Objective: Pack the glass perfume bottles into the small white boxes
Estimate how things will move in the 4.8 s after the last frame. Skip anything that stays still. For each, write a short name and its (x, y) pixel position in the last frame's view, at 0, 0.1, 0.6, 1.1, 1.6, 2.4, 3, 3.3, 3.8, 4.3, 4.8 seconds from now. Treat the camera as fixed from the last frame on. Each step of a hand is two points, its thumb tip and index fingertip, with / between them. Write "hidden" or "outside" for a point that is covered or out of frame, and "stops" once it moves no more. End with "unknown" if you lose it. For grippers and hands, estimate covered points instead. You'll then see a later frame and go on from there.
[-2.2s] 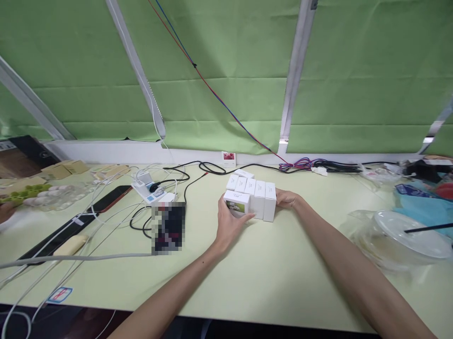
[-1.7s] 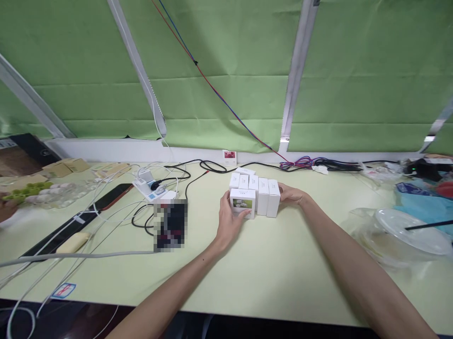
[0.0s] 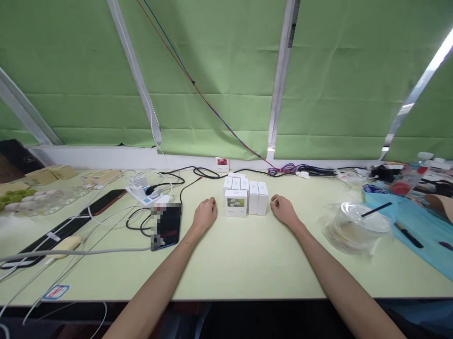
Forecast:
white box with green picture: (236, 203) (236, 203) (236, 203) (238, 204) (237, 211) (238, 221) (239, 215) (240, 219) (240, 222) stops
white box with yellow picture: (263, 199) (263, 199) (263, 199) (264, 195) (262, 189) stops
small white box: (253, 198) (253, 198) (253, 198) (255, 194) (254, 187) (252, 190) stops
left hand: (214, 206)/(216, 206) (214, 206)/(216, 206) (215, 196)/(218, 196) (235, 205)/(234, 193) (238, 207)/(238, 200) (239, 205)/(236, 210) (237, 204)/(230, 208) (235, 204)/(226, 218) (235, 214)/(218, 226) (236, 216)/(221, 226) (231, 216)/(217, 218)
right hand: (273, 204)/(271, 203) (273, 204)/(271, 203) (276, 194)/(274, 198) (254, 212)/(251, 213) (252, 205)/(249, 204) (247, 211)/(239, 200) (240, 225)/(241, 204) (244, 235)/(239, 207) (248, 239)/(238, 208) (249, 240)/(241, 210) (251, 222)/(245, 210)

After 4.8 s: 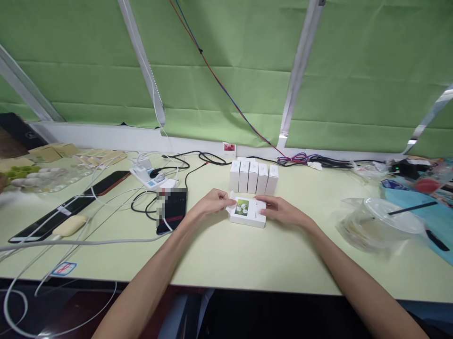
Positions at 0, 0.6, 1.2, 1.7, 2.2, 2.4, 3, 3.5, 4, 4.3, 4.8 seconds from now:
white box with green picture: (248, 211) (246, 212) (246, 210) (248, 209) (251, 208) (258, 207) (274, 206) (293, 196) (300, 197) (297, 192) (303, 193)
white cardboard insert: hidden hidden hidden hidden hidden (231, 207) (238, 206) (239, 205) (240, 205) (241, 203) (244, 199)
left hand: (239, 204)/(224, 205) (235, 206)/(222, 206) (236, 208)/(237, 204) (228, 216)/(236, 213) (233, 215)/(235, 209) (226, 211)/(227, 204) (223, 209)/(226, 205) (226, 207)/(229, 207) (224, 206)/(227, 206) (227, 203)/(228, 202) (233, 199)/(232, 199)
right hand: (260, 211)/(252, 199) (268, 215)/(258, 200) (255, 225)/(253, 197) (258, 223)/(255, 198) (263, 224)/(258, 197) (271, 222)/(265, 197) (279, 222)/(274, 200) (290, 196)/(287, 178) (288, 191)/(308, 183) (288, 182)/(295, 174) (255, 204)/(252, 196)

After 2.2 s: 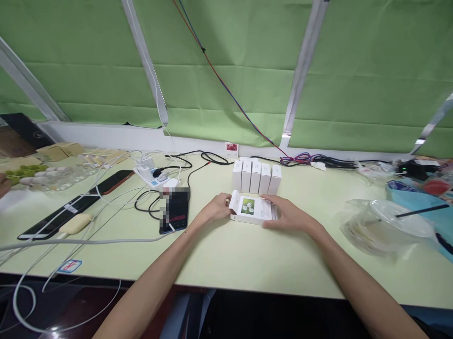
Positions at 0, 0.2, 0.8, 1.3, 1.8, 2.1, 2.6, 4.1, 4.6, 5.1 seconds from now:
white box with green picture: (253, 208) (260, 208) (276, 206) (296, 197) (303, 197) (300, 193) (307, 194) stops
white cardboard insert: hidden (233, 207) (241, 206) (242, 204) (242, 204) (244, 203) (247, 199) (269, 183) (262, 190) (260, 198)
glass perfume bottle: hidden hidden hidden hidden hidden hidden (246, 208) (226, 193) (225, 189) (225, 189)
left hand: (235, 215)/(237, 208) (228, 210)/(229, 203) (225, 209)/(228, 205) (228, 207)/(231, 207) (226, 206)/(229, 206) (229, 202)/(230, 202) (235, 199)/(235, 199) (226, 180)/(225, 177) (258, 196)/(256, 191) (259, 200)/(256, 198)
right hand: (265, 224)/(260, 197) (273, 223)/(267, 197) (282, 222)/(277, 200) (293, 197)/(290, 178) (291, 191)/(311, 184) (291, 182)/(298, 174) (257, 205)/(255, 196) (282, 191)/(281, 192) (281, 191)/(268, 195) (266, 202)/(273, 217)

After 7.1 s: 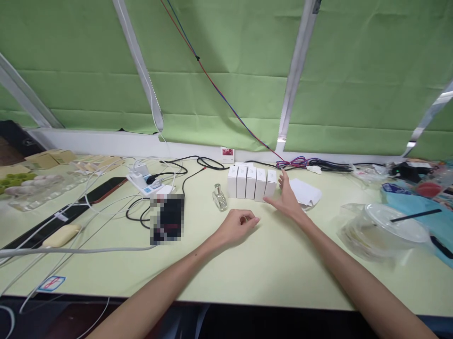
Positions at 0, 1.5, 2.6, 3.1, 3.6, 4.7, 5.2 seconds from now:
white box with yellow picture: (271, 186) (258, 212) stops
left hand: (259, 219)/(254, 230) (249, 205)/(243, 215) (248, 212)/(246, 207) (250, 212)/(248, 207) (248, 212)/(246, 207) stops
right hand: (263, 196)/(281, 169) (263, 211)/(265, 197) (268, 211)/(266, 210) (269, 212)/(267, 208) (268, 207)/(266, 206) (272, 204)/(267, 201) (271, 205)/(266, 202)

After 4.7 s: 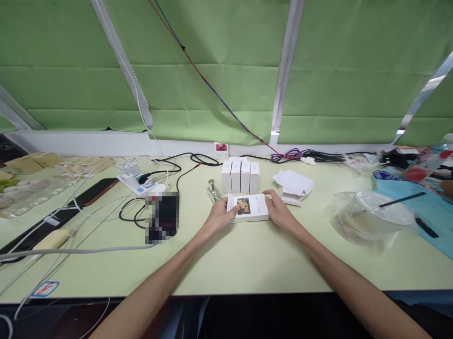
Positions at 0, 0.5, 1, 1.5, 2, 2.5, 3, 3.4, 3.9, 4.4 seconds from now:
white box with yellow picture: (249, 207) (248, 207) (248, 206) (249, 207) (250, 207) (247, 207) (252, 208) (253, 209) (253, 209) (265, 210)
left hand: (242, 206)/(239, 203) (241, 207)/(241, 204) (242, 207)/(241, 204) (243, 203)/(238, 205) (236, 202)/(241, 203) (234, 217)/(240, 206) (241, 216)/(243, 206) (240, 215)/(241, 208) (243, 220)/(240, 205) (230, 217)/(236, 213)
right hand: (267, 197)/(262, 195) (266, 198)/(261, 196) (267, 203)/(260, 195) (272, 201)/(264, 195) (264, 198)/(256, 194) (252, 212)/(249, 198) (258, 216)/(254, 196) (257, 223)/(254, 196) (258, 223)/(255, 196) (274, 226)/(267, 200)

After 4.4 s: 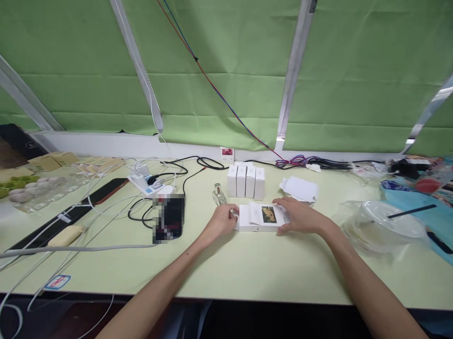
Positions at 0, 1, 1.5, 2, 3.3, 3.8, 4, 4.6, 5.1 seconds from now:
white box with yellow picture: (270, 216) (298, 175) (299, 188) (300, 187) (302, 191) (304, 192) (306, 193) (318, 181) (318, 181)
white cardboard insert: (243, 218) (251, 220) (252, 220) (251, 215) (251, 205) (250, 202) (251, 206) (251, 206) (244, 216)
glass perfume bottle: hidden hidden hidden (255, 225) (258, 219) (256, 218) (250, 221) (204, 215) (205, 206)
left hand: (234, 221)/(241, 217) (231, 223)/(236, 221) (236, 230)/(237, 223) (235, 217)/(231, 224) (265, 230)/(259, 212) (258, 230)/(255, 213) (252, 233)/(249, 217) (200, 221)/(202, 210) (204, 213)/(204, 201)
right hand: (279, 232)/(272, 206) (288, 182)/(303, 165) (287, 187)/(307, 180) (289, 187)/(306, 177) (298, 201)/(296, 186) unknown

